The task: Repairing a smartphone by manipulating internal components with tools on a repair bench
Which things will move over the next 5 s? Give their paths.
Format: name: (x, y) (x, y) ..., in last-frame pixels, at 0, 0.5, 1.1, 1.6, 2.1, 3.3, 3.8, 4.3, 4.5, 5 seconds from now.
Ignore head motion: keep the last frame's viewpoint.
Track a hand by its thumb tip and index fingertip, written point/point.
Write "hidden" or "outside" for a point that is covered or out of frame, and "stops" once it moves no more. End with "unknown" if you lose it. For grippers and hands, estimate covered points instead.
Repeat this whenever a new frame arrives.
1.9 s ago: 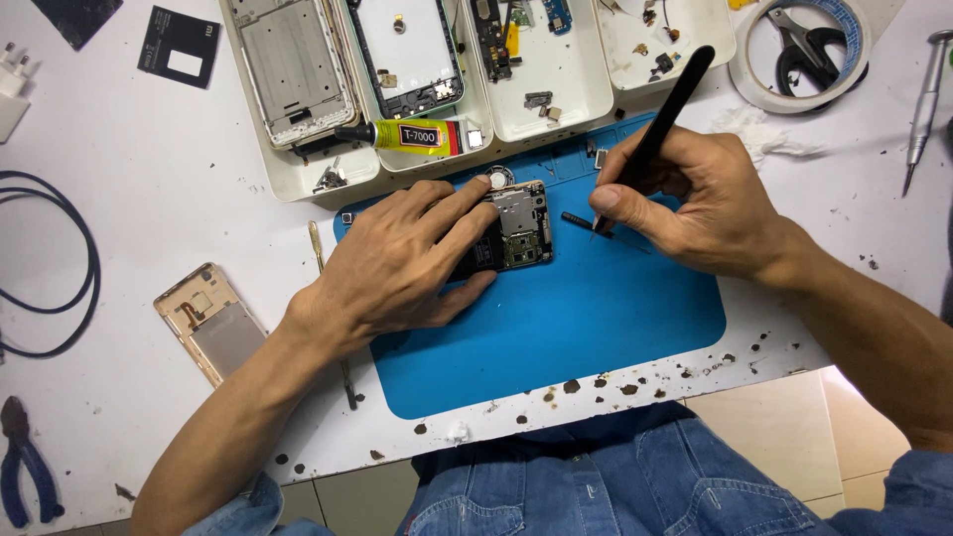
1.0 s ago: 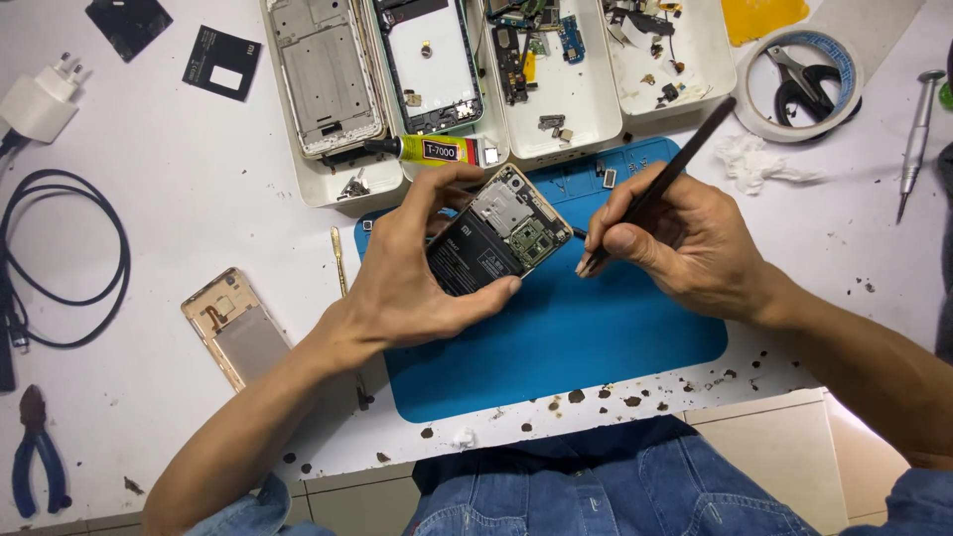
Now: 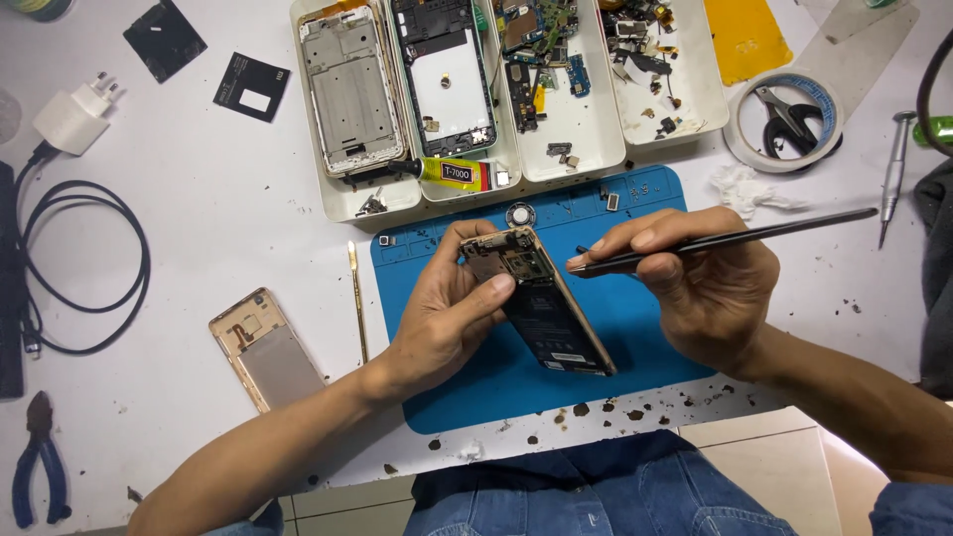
opened smartphone with black battery: (539, 301) (533, 325) (517, 329) stops
black tweezers: (718, 241) (689, 225) (669, 230) (647, 262) (639, 239) (631, 235) (647, 245) (635, 241) (628, 232) (645, 248)
left hand: (509, 280)/(503, 245) (513, 286)/(504, 237) (533, 308)/(499, 244) stops
right hand: (650, 266)/(644, 244) (617, 249)/(614, 227) (604, 256)/(600, 237) (580, 271)/(577, 257) (584, 248)/(590, 239) (581, 245)/(580, 242) (589, 253)/(591, 242) (580, 249)/(572, 243) (581, 243)/(570, 239) (588, 255)/(582, 247)

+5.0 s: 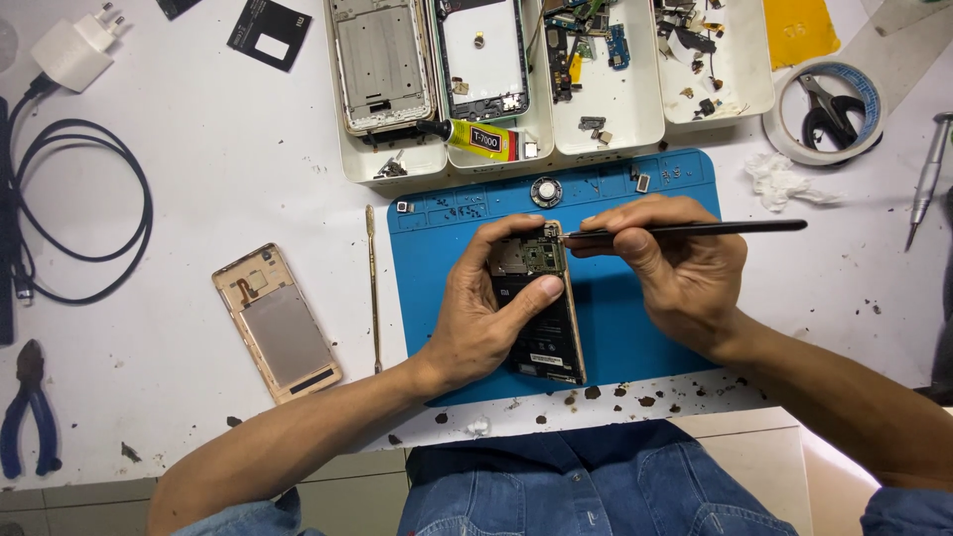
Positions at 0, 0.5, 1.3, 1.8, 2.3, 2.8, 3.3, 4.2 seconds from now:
black tweezers: (685, 229) (684, 240) (667, 230) (668, 249) (627, 319) (659, 244) (664, 222) (639, 231)
left hand: (555, 282)/(539, 224) (555, 282)/(540, 223) (540, 257)/(548, 228) (536, 252)/(542, 231) (531, 247)/(536, 222) (539, 252)/(542, 225) (542, 256)/(549, 227) (526, 250)/(532, 239)
right hand: (624, 233)/(617, 225) (616, 245)/(606, 232) (609, 241)/(595, 232) (605, 257)/(593, 243) (591, 301)/(566, 300) (586, 250)/(576, 239) (609, 233)/(594, 223) (577, 234)/(566, 226)

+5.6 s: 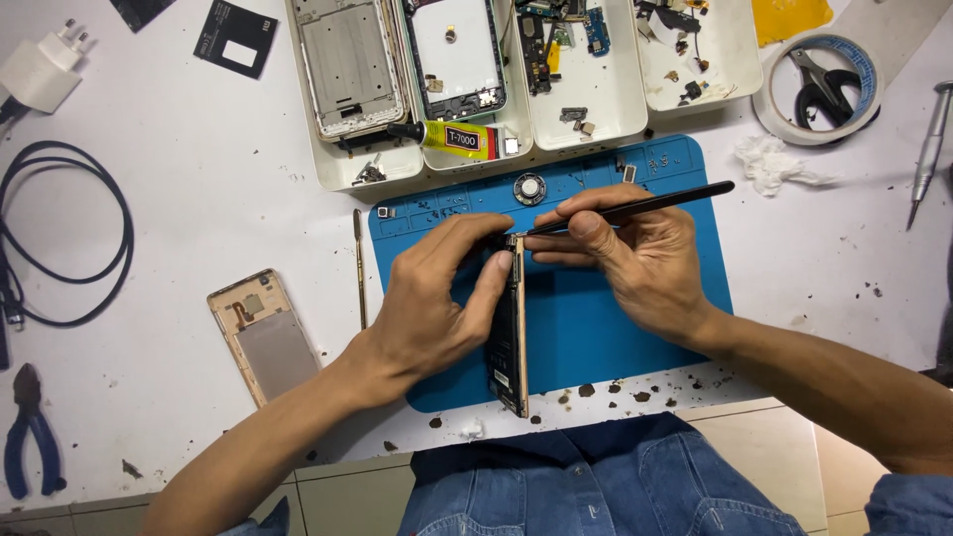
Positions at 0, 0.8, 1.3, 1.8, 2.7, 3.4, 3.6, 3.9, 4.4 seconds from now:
opened smartphone with black battery: (509, 322) (537, 330) (552, 275) (554, 258) (570, 259) (573, 263) (578, 267) (583, 269) (588, 270)
black tweezers: (627, 210) (693, 247) (769, 353) (758, 306) (797, 240) (790, 265) (789, 284) (798, 249) (793, 229)
left hand: (502, 252)/(515, 223) (530, 278)/(546, 229) (578, 328)/(552, 206) (578, 310)/(565, 250) (600, 316)/(575, 229) (607, 320)/(574, 251) (615, 326)/(583, 253) (618, 329)/(592, 257) (621, 331)/(612, 277)
right hand: (573, 216)/(557, 212) (613, 257)/(602, 248) (647, 355)/(631, 334) (628, 326)/(611, 309) (665, 287)/(644, 260) (650, 304)/(633, 272) (650, 319)/(634, 289) (664, 289)/(647, 269) (684, 269)/(664, 255)

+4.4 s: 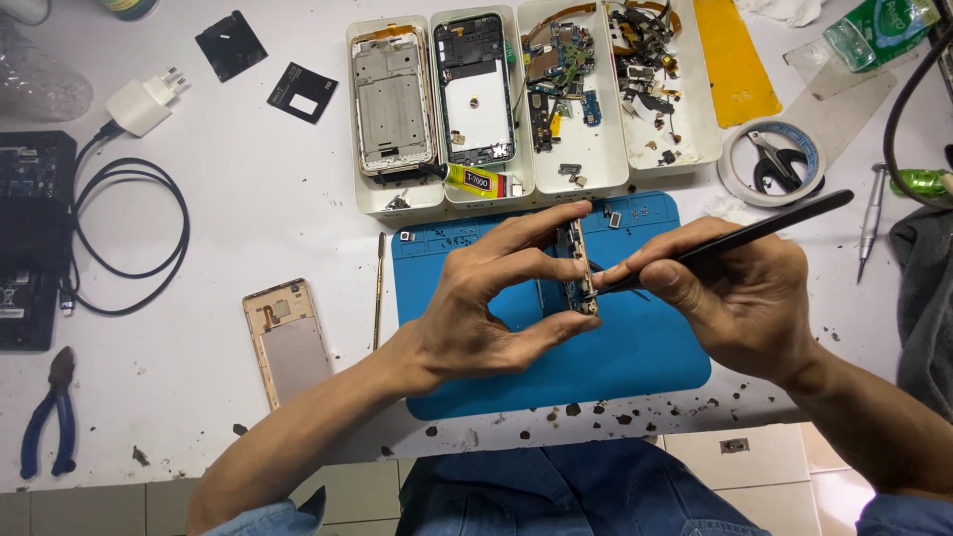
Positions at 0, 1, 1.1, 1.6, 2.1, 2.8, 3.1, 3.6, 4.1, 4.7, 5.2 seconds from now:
opened smartphone with black battery: (570, 272) (572, 274) (574, 274) (572, 272) (573, 273) (567, 267) (552, 270) (551, 262) (558, 260) stops
black tweezers: (724, 244) (735, 266) (736, 264) (758, 255) (755, 287) (744, 234) (734, 243) (701, 244) (650, 275) (698, 245) (702, 253)
left hand: (595, 324)/(588, 277) (603, 320)/(591, 264) (604, 322)/(595, 261) (603, 318)/(589, 256) (604, 321)/(587, 262) (593, 314)/(568, 245) (569, 323)/(544, 257) (571, 313)/(546, 256) (578, 307)/(561, 253) (572, 305)/(546, 244) (576, 304)/(551, 247)
right hand: (644, 273)/(631, 266) (649, 287)/(637, 278) (652, 283)/(638, 275) (670, 277)/(650, 259) (648, 298)/(645, 272) (676, 254)/(658, 241) (655, 274)/(638, 253) (614, 277)/(592, 260) (584, 301)/(581, 271) (604, 270)/(586, 255) (620, 270)/(606, 259)

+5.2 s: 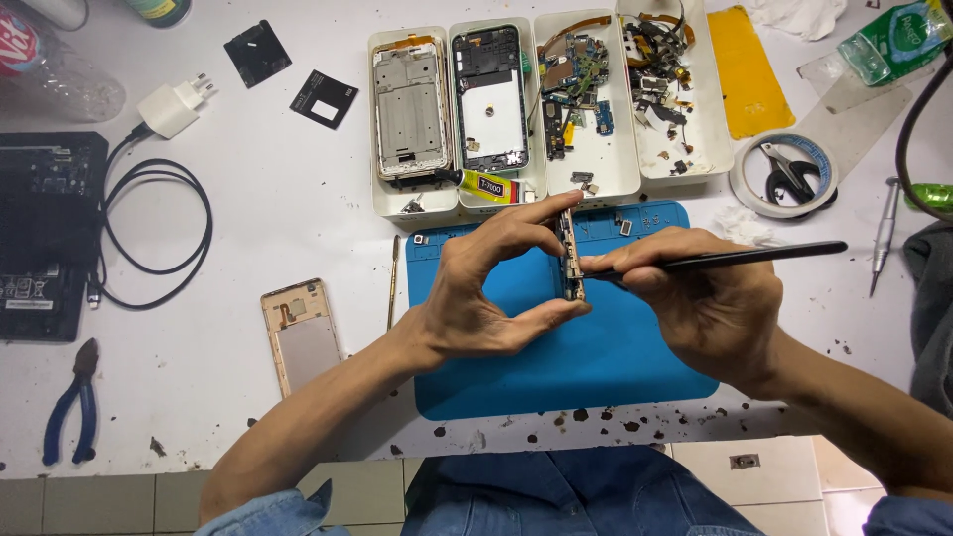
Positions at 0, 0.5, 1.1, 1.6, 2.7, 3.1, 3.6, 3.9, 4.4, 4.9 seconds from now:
opened smartphone with black battery: (569, 259) (572, 259) (534, 293) (507, 308) (502, 307) stops
black tweezers: (713, 261) (763, 226) (627, 263) (605, 285) (640, 252) (650, 254) (633, 267) (614, 315) (602, 311) (602, 317)
gold phone back cover: (302, 347) (302, 347) (302, 347) (302, 347) (294, 309) (303, 292) stops
left hand: (587, 308)/(564, 252) (592, 314)/(573, 214) (563, 325)/(580, 231) (553, 335)/(564, 261) (361, 330)/(349, 286) (360, 315)/(369, 265) (490, 334)/(472, 281) (545, 338)/(540, 268) (546, 330)/(537, 273) (546, 325)/(537, 273)
right hand: (632, 275)/(617, 264) (707, 260)/(685, 250) (616, 300)/(608, 283) (608, 325)/(602, 285) (608, 291)/(610, 266) (616, 294)/(614, 265) (618, 293)/(609, 287) (581, 358)/(572, 268) (567, 343)/(562, 263) (564, 343)/(563, 267)

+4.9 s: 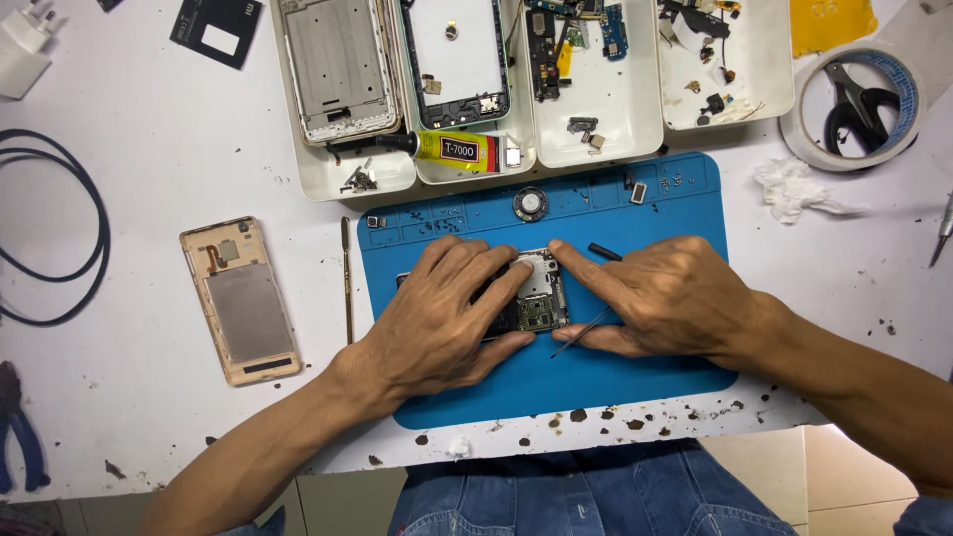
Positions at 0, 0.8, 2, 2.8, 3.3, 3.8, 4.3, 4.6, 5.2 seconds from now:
opened smartphone with black battery: (484, 299) (508, 318) (475, 307) stops
black tweezers: (606, 313) (753, 250) (631, 244) (662, 278) (677, 334) (667, 377) (676, 393) (712, 307) (691, 319)
left hand: (538, 335)/(526, 269) (547, 385)/(526, 278) (496, 393)/(485, 257) (489, 390)/(478, 267) (495, 389)/(477, 271) (501, 392)/(481, 261) (502, 396)/(482, 264) stops
right hand: (560, 341)/(558, 250) (712, 273)/(643, 232) (552, 308)/(535, 299) (564, 327)/(553, 302) (562, 369)/(545, 343) (565, 376)/(547, 370) (563, 391)/(543, 380) (599, 329)/(575, 318) (570, 339)/(555, 326)

